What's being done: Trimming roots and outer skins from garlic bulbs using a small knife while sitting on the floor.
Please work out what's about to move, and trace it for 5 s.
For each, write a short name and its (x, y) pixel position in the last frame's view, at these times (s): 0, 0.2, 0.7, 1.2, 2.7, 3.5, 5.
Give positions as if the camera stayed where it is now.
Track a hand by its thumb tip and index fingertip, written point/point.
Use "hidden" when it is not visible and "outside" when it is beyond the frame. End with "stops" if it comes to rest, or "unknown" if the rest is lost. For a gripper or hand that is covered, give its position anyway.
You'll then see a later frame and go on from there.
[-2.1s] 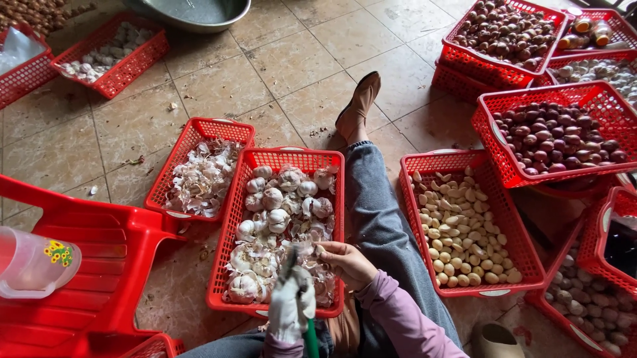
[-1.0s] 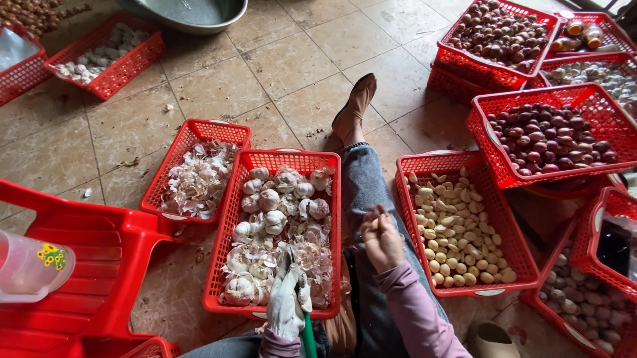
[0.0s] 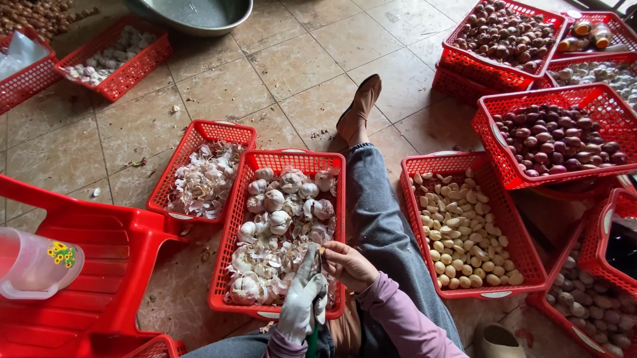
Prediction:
small green-handled knife: (317, 303) (315, 304) (315, 304) (311, 305) (309, 308) (317, 290) (306, 307)
left hand: (321, 276)/(317, 246) (321, 278)/(318, 250) (315, 274)/(317, 255) (317, 275)/(320, 260) (309, 273)/(310, 248) (326, 282)/(318, 252) (297, 272)/(298, 255)
right hand: (329, 252)/(323, 245) (329, 255)/(324, 250) (324, 258)/(321, 255) (327, 254)/(321, 254) (329, 254)/(320, 251) (330, 251)/(325, 247) (368, 218)/(360, 208)

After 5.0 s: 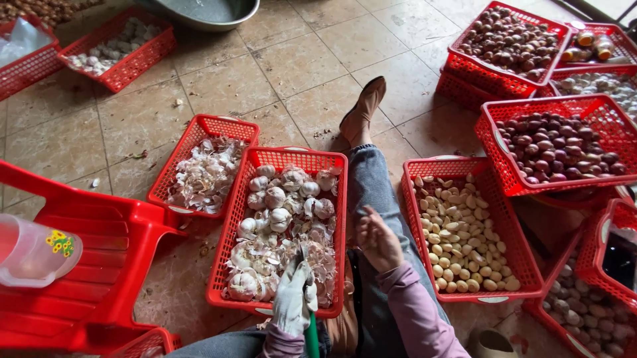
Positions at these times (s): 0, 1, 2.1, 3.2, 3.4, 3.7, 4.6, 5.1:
small green-handled knife: (309, 303) (296, 297) (308, 305) (309, 304) (304, 299) (299, 301) (311, 304) (303, 305)
whole garlic bulb: (280, 220) (296, 225) (332, 261) (334, 274) (337, 270) stops
left hand: (302, 268)/(302, 251) (287, 263)/(281, 243) (308, 271)/(315, 258) (308, 267)/(314, 247) (311, 271)/(309, 246) (301, 266)/(302, 243) (312, 273)/(314, 247) (307, 270)/(301, 242)
right hand: (374, 217)/(366, 206) (304, 209)/(295, 213) (325, 244)/(319, 229) (322, 255)/(314, 252) (327, 244)/(315, 242) (323, 264)/(317, 257) (327, 255)/(317, 248) (325, 260)/(322, 252)

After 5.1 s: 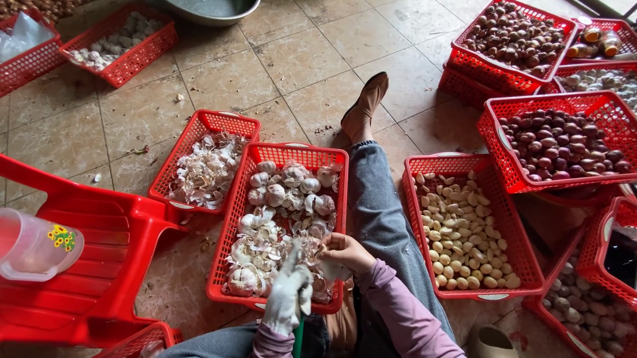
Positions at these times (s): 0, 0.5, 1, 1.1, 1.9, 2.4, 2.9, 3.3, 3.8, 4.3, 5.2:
small green-handled knife: (300, 301) (296, 296) (308, 303) (307, 302) (318, 292) (321, 295) (321, 292) (322, 292) (318, 289) (305, 301) (311, 291)
whole garlic bulb: (335, 266) (337, 267) (338, 264) (340, 267) (331, 244) (330, 245) (332, 242) (335, 245) (327, 250) (333, 266) (339, 271)
left hand: (303, 266)/(297, 238) (296, 260)/(290, 238) (318, 272)/(318, 243) (313, 270)/(313, 243) (325, 279)/(320, 244) (331, 276)/(330, 245) (329, 278)/(321, 242) (331, 281)/(325, 246) (326, 273)/(310, 241) (307, 270)/(315, 253) (322, 275)/(317, 242)
right hand: (322, 256)/(319, 248) (328, 255)/(317, 241) (330, 249)/(322, 242) (330, 251)/(320, 244) (337, 230)/(318, 223) (332, 233)/(323, 223) (340, 226)/(331, 219) (337, 229)/(328, 233) (333, 234)/(319, 230) (321, 249)/(312, 234) (329, 249)/(321, 251)

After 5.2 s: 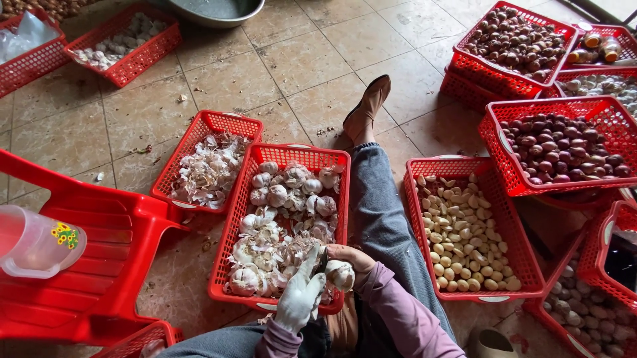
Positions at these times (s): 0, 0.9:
small green-handled knife: (312, 293) (307, 307)
left hand: (322, 277)/(318, 245) (308, 272)/(315, 250)
right hand: (330, 252)/(322, 254) (319, 272)/(309, 266)

